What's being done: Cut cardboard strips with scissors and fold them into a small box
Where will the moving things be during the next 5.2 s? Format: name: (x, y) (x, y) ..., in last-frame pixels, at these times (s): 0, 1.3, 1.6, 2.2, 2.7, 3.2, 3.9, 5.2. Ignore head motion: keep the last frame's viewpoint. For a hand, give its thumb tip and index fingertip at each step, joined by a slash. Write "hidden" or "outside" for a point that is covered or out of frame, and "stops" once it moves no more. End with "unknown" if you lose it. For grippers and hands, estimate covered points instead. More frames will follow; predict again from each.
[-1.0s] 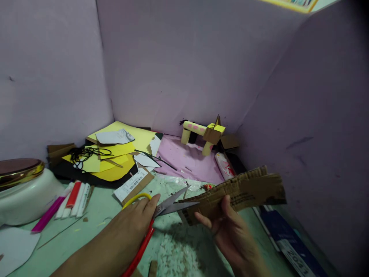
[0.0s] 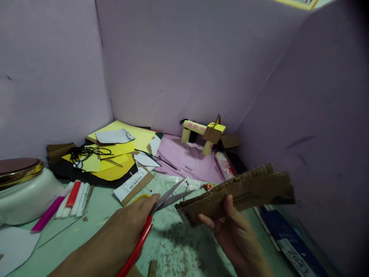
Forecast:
printed brown cardboard strip: (238, 196) (184, 217) (189, 217) (194, 219) (189, 219) (182, 227) (173, 219) (172, 210)
plain brown cardboard strip: (231, 183) (171, 195) (169, 195) (156, 200) (160, 210) (161, 224) hidden hidden
right hand: (224, 196)/(218, 189) (187, 209)/(166, 209) (191, 209)/(173, 213) (195, 210)/(179, 217) (189, 214)/(185, 207) (182, 215)/(180, 204) (193, 201)/(179, 211) (177, 217)/(177, 230)

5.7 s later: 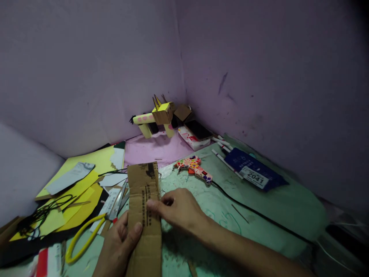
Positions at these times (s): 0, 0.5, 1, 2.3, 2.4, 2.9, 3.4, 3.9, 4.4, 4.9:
printed brown cardboard strip: (144, 219) (160, 218) (154, 222) (160, 207) (160, 206) (159, 206) (159, 205) (158, 201) (156, 201) (162, 193)
right hand: (147, 200)/(158, 211) (161, 177)/(159, 178) (155, 189)/(152, 185) (165, 188)/(158, 189) (164, 188)/(158, 187) (161, 192)/(152, 196) (158, 189)/(150, 196) (156, 191)/(153, 193) (152, 197)/(146, 200) (157, 187)/(157, 186)

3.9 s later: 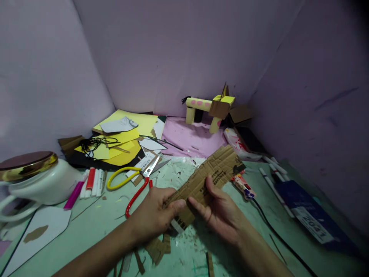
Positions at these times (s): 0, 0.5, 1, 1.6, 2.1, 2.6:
scissors with red and yellow handles: (145, 173) (145, 173) (146, 172) (147, 175) (140, 165) hidden
printed brown cardboard strip: (203, 185) (203, 184) (209, 180) (213, 178) (220, 174) (253, 171)
left hand: (186, 202)/(181, 211) (178, 199)/(171, 211) (153, 176)/(154, 178) (134, 182)/(135, 169) (131, 183)/(140, 161) unknown
right hand: (205, 175)/(196, 174) (204, 179)/(191, 177) (208, 172)/(202, 171) (212, 172)/(209, 165) (221, 169)/(221, 161) (245, 168)/(240, 162)

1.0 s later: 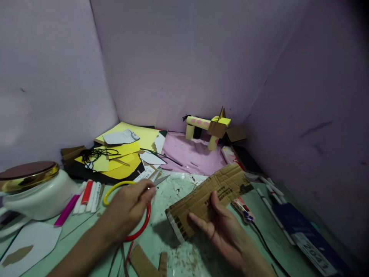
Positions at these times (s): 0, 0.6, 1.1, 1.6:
scissors with red and yellow handles: (145, 187) (145, 190) (140, 179) hidden
printed brown cardboard strip: (209, 199) (213, 198) (220, 193) (251, 192)
left hand: (154, 192)/(154, 194) (133, 198)/(135, 183) (130, 199)/(141, 175) unknown
right hand: (209, 191)/(203, 189) (212, 191)/(209, 183) (221, 188)/(221, 180) (244, 189)/(239, 182)

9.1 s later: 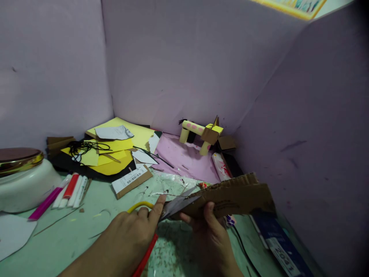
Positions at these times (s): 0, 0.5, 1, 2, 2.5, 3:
scissors with red and yellow handles: (162, 212) (163, 213) (164, 213) hidden hidden (142, 198)
printed brown cardboard strip: (224, 200) (223, 201) (222, 201) (223, 200) (219, 199) (203, 202)
right hand: (206, 200)/(203, 191) (205, 202)/(201, 191) (205, 202)/(202, 192) (205, 202)/(202, 187) (203, 200)/(196, 192) (205, 196)/(195, 189)

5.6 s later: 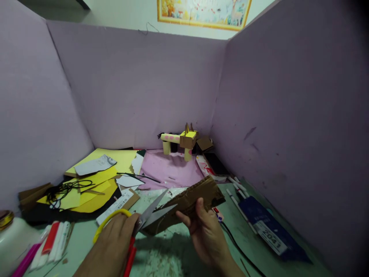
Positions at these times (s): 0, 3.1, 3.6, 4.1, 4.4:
printed brown cardboard strip: (186, 205) (189, 227) (189, 227) (174, 196) (161, 214)
right hand: (199, 197)/(196, 189) (173, 213)/(167, 201) (174, 221)/(164, 206) (163, 180)/(165, 182) (165, 181)/(158, 181)

